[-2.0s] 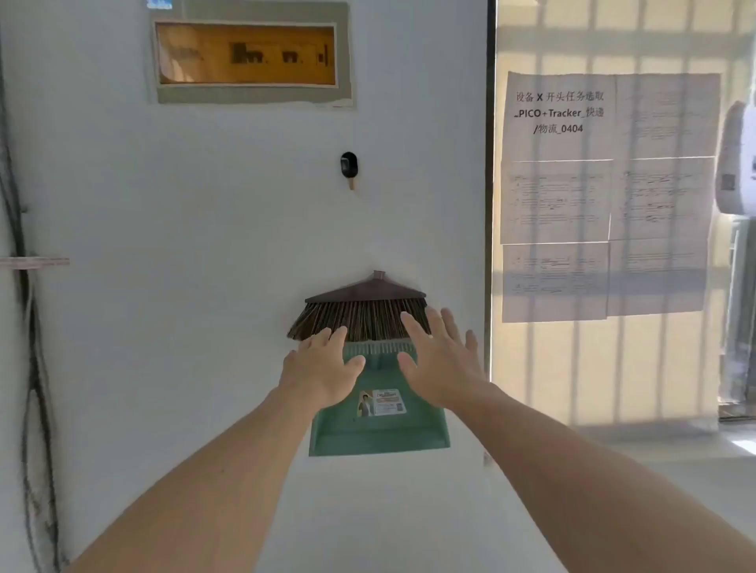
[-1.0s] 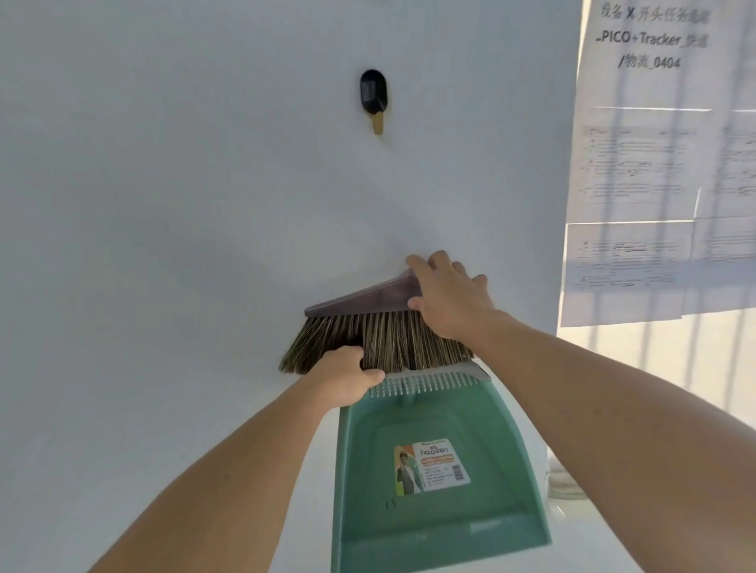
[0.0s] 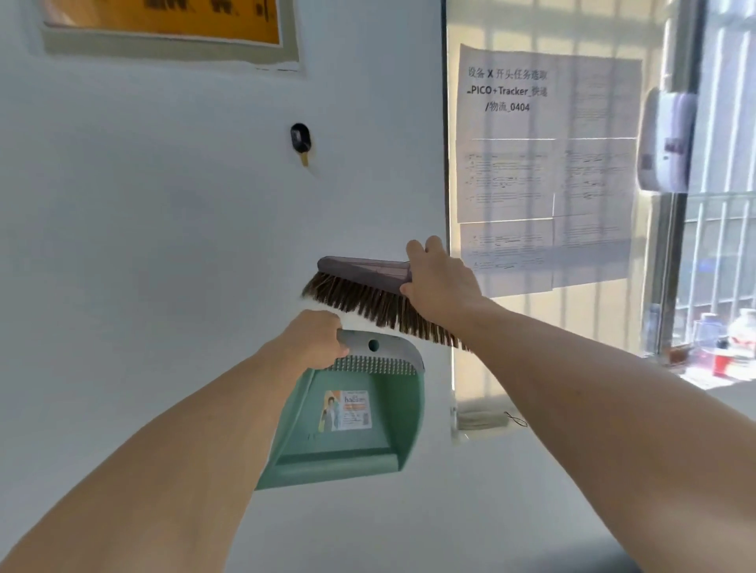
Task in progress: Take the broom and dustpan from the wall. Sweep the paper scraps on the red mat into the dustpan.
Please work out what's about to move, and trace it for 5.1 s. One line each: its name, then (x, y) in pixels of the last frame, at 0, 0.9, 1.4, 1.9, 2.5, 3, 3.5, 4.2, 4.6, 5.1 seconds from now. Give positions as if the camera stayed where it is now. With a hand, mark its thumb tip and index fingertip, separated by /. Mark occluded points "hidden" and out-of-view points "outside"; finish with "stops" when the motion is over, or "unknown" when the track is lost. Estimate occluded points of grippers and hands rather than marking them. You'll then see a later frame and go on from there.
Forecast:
purple broom head with brown bristles: (387, 293) outside outside outside outside outside outside outside outside outside
green dustpan with grey comb: (347, 409) outside outside outside outside outside outside outside outside outside
left hand: (345, 345)/(334, 339) outside outside outside outside outside outside outside outside outside
right hand: (405, 280)/(412, 260) outside outside outside outside outside outside outside outside outside

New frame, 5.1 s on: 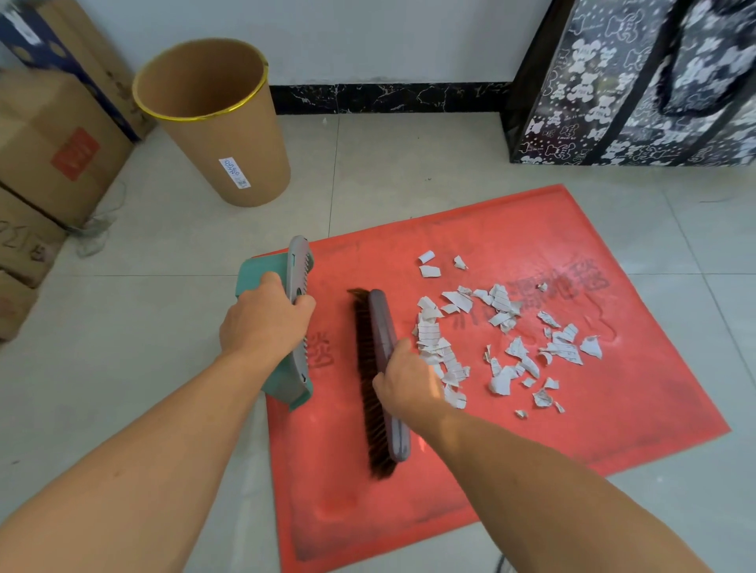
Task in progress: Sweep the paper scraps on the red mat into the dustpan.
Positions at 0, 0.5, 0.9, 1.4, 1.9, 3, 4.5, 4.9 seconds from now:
purple broom head with brown bristles: (380, 378) (403, 342) (407, 342) (420, 250) (457, 212) (506, 209) (533, 265) (633, 342)
green dustpan with grey comb: (276, 321) (288, 324) (305, 304) (321, 289) (326, 282) (336, 279) (372, 292) (384, 295)
white paper scraps: (496, 337) (496, 337) (496, 337) (496, 337) (496, 337) (504, 326) (524, 350) (505, 354)
left hand: (300, 293)/(278, 301) (316, 295)/(296, 301) (326, 285)/(306, 292) (339, 269)/(322, 274) (344, 269)/(326, 277) (354, 273)/(339, 277) (390, 276)/(374, 283) (406, 281)/(390, 285)
right hand: (388, 370)/(398, 356) (414, 340)/(425, 330) (414, 334)/(424, 323) (429, 255)/(443, 246) (487, 217)/(469, 200) (528, 216)/(520, 200) (540, 274)/(542, 260) (640, 337)/(650, 323)

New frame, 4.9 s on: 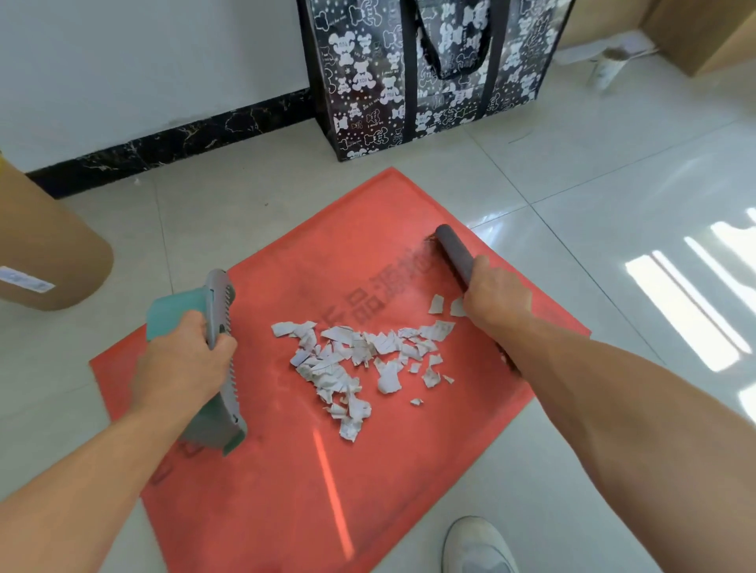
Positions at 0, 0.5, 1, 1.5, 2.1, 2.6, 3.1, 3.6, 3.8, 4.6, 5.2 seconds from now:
purple broom head with brown bristles: (475, 295) (425, 303) (410, 340) (434, 333) (462, 312) (423, 313) (429, 342) (415, 343) (372, 358) (357, 360) (305, 380)
green dustpan with grey comb: (198, 360) (188, 364) (182, 372) (167, 377) (173, 375) (173, 375) (176, 374) (171, 375) (171, 375) (188, 417) (217, 405)
white paper scraps: (360, 360) (344, 372) (325, 381) (317, 382) (315, 382) (307, 386) (316, 383) (313, 379) (302, 385) (273, 394) (231, 401)
left hand: (222, 334)/(201, 347) (208, 339)/(189, 354) (205, 349)/(183, 366) (182, 352)/(160, 370) (189, 349)/(167, 368) (190, 349)/(168, 367) (195, 346)/(172, 364) (183, 348)/(160, 368) (186, 349)/(161, 369) (109, 432)/(110, 443) (159, 420)/(142, 428)
right hand: (477, 289)/(481, 272) (428, 286)/(438, 278) (411, 329)/(422, 317) (432, 322)/(445, 308) (466, 300)/(474, 288) (432, 297)/(446, 291) (435, 329)/(449, 321) (410, 329)/(420, 318) (365, 342)/(378, 334) (357, 346)/(372, 337) (302, 367)/(316, 355)

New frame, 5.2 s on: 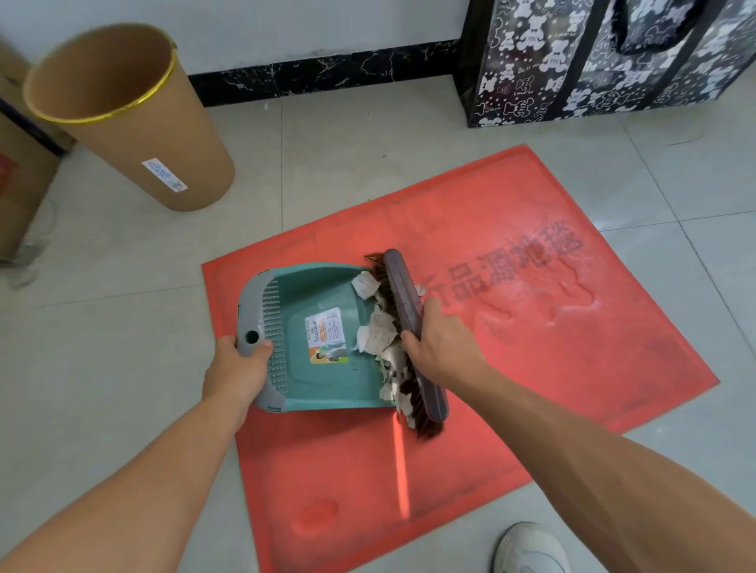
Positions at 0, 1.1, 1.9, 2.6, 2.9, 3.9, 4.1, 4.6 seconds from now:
purple broom head with brown bristles: (409, 340) (444, 316) (419, 309) (401, 361) (396, 346) (378, 352) (381, 337) (448, 329)
green dustpan with grey comb: (317, 338) (294, 353) (309, 339) (319, 383) (317, 378) (297, 348) (294, 350) (279, 393)
white paper scraps: (383, 340) (331, 354) (341, 345) (342, 385) (340, 376) (317, 347) (318, 348) (303, 392)
left hand: (267, 337)/(250, 339) (244, 359)/(223, 351) (254, 354)/(236, 348) (267, 396)/(251, 390) (264, 394)/(248, 388) (247, 364)/(234, 361) (244, 368)/(235, 365) (218, 410)/(203, 402)
right hand: (409, 327)/(426, 319) (445, 302)/(459, 292) (433, 297)/(443, 281) (408, 346)/(428, 341) (411, 328)/(426, 323) (388, 336)/(398, 323) (396, 321)/(403, 304) (449, 318)/(466, 307)

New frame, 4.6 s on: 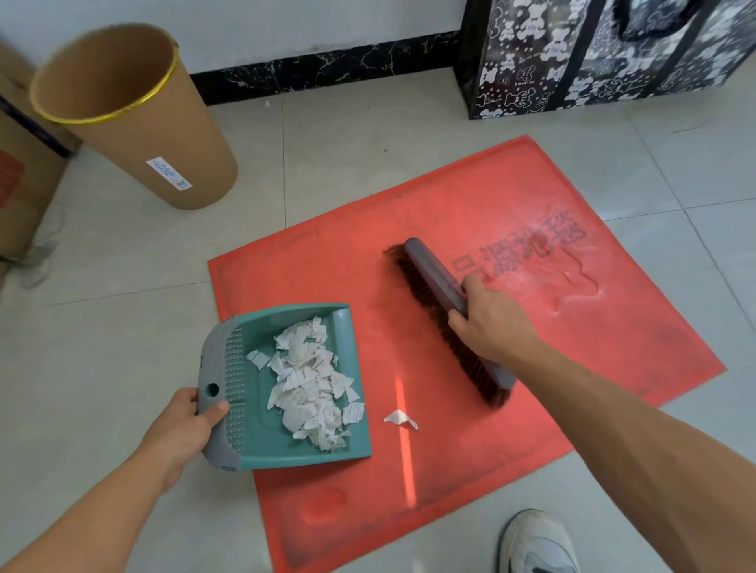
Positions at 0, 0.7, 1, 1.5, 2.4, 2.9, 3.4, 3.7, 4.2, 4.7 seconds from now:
purple broom head with brown bristles: (451, 319) (425, 312) (484, 283) (409, 357) (452, 259) (530, 60) (561, 291) (509, 315) (514, 277) (501, 332)
green dustpan with grey comb: (286, 385) (328, 377) (312, 377) (320, 372) (229, 319) (172, 265) (377, 346) (389, 362) stops
white paper scraps: (310, 384) (344, 377) (329, 373) (336, 368) (251, 311) (216, 249) (394, 340) (404, 356) (397, 362) (400, 355)
left hand: (226, 402)/(212, 395) (272, 393)/(257, 386) (257, 394)/(247, 390) (268, 388)/(258, 385) (165, 359)/(168, 357) (39, 330)/(49, 334) (323, 375)/(305, 374) (341, 384)/(326, 381) (335, 383)/(320, 382) (332, 391)/(317, 385)
right hand: (452, 309)/(469, 297) (439, 295)/(455, 291) (492, 273)/(507, 265) (399, 359)/(412, 345) (461, 237)/(477, 228) (576, 32)/(607, 26) (584, 288)/(600, 282) (522, 322)/(538, 317) (536, 292)/(551, 278) (525, 340)/(539, 335)

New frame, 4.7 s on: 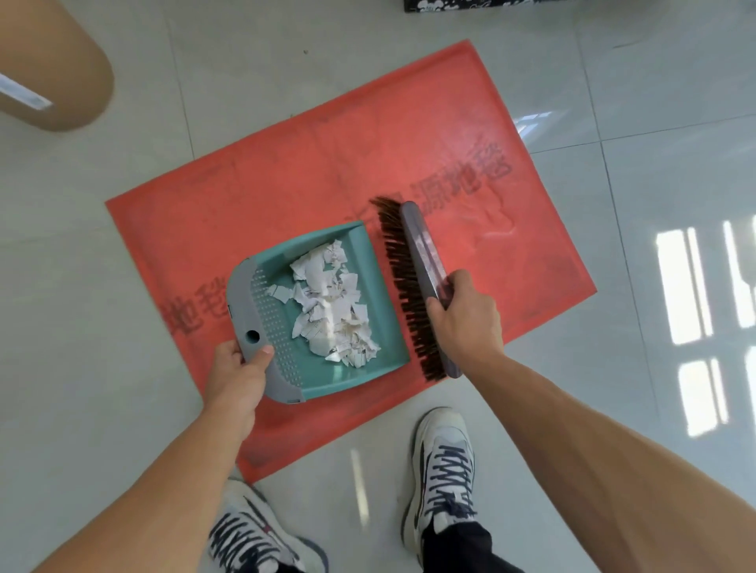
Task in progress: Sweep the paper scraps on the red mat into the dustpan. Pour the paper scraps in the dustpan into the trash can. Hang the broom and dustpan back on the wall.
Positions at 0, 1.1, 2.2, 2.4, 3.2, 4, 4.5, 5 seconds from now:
purple broom head with brown bristles: (418, 289) hidden outside outside outside hidden hidden hidden
green dustpan with grey comb: (317, 312) hidden outside outside outside hidden hidden hidden
white paper scraps: (331, 305) hidden outside outside outside hidden hidden hidden

